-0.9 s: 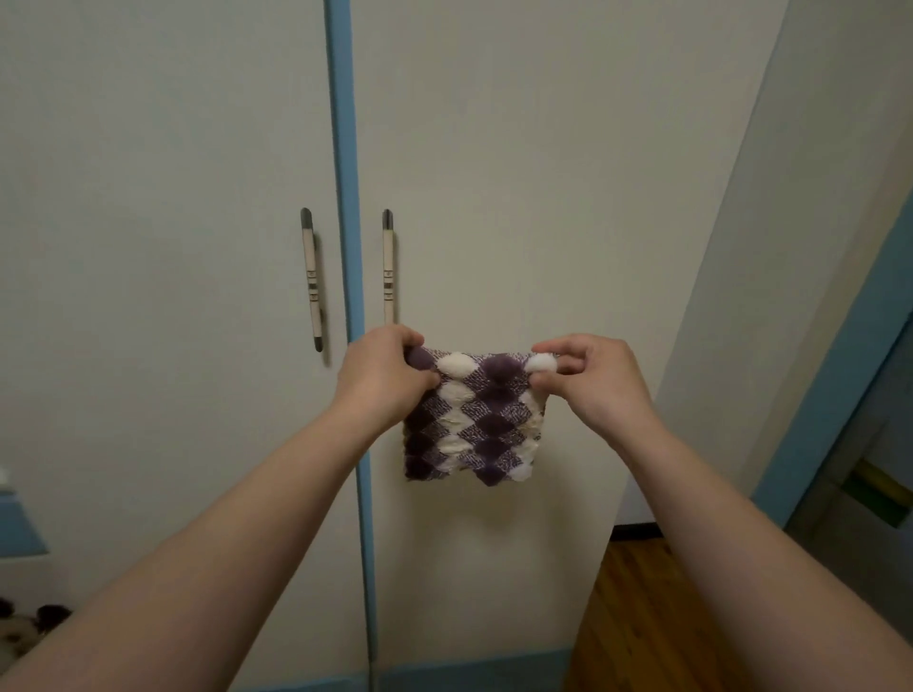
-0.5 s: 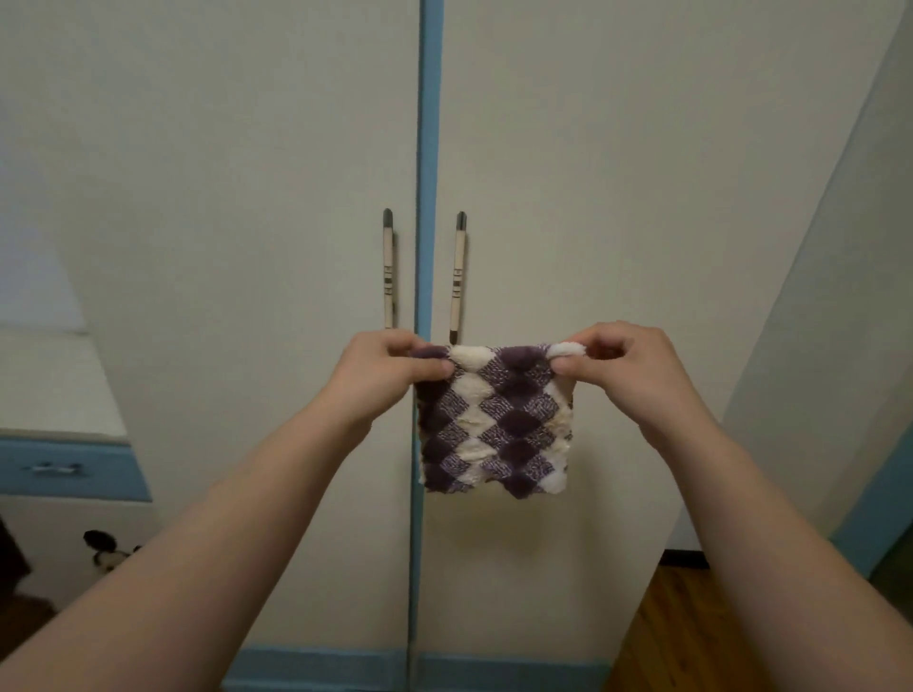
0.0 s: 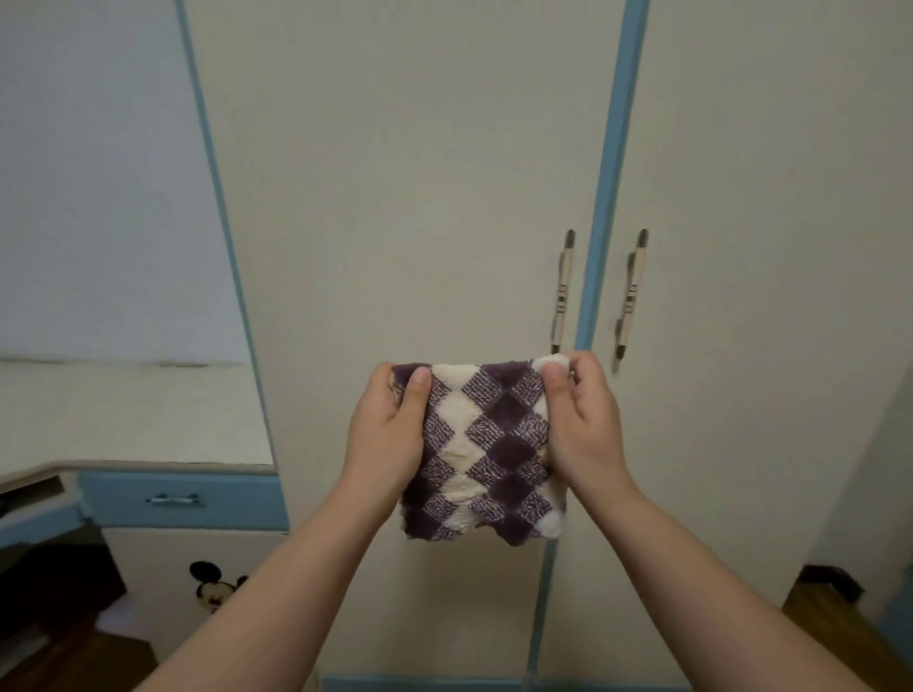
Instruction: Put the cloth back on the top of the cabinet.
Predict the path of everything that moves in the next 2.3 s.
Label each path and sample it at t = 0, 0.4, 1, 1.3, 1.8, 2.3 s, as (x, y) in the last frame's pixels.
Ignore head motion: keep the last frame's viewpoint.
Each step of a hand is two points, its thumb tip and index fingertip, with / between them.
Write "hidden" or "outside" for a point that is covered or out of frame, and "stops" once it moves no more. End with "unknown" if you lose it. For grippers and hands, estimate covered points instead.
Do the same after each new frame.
purple and white checkered cloth: (482, 451) (233, 453) (103, 391) (118, 382) (165, 383) (217, 416)
left hand: (421, 361)/(427, 379) (190, 366)/(191, 382) (91, 329)/(105, 339) (97, 330)/(105, 337) (153, 346)/(157, 354) (211, 389)/(211, 392)
right hand: (546, 356)/(540, 375) (304, 371)/(309, 373) (143, 338)/(139, 342) (170, 339)/(170, 345) (207, 351)/(205, 359) (254, 387)/(260, 387)

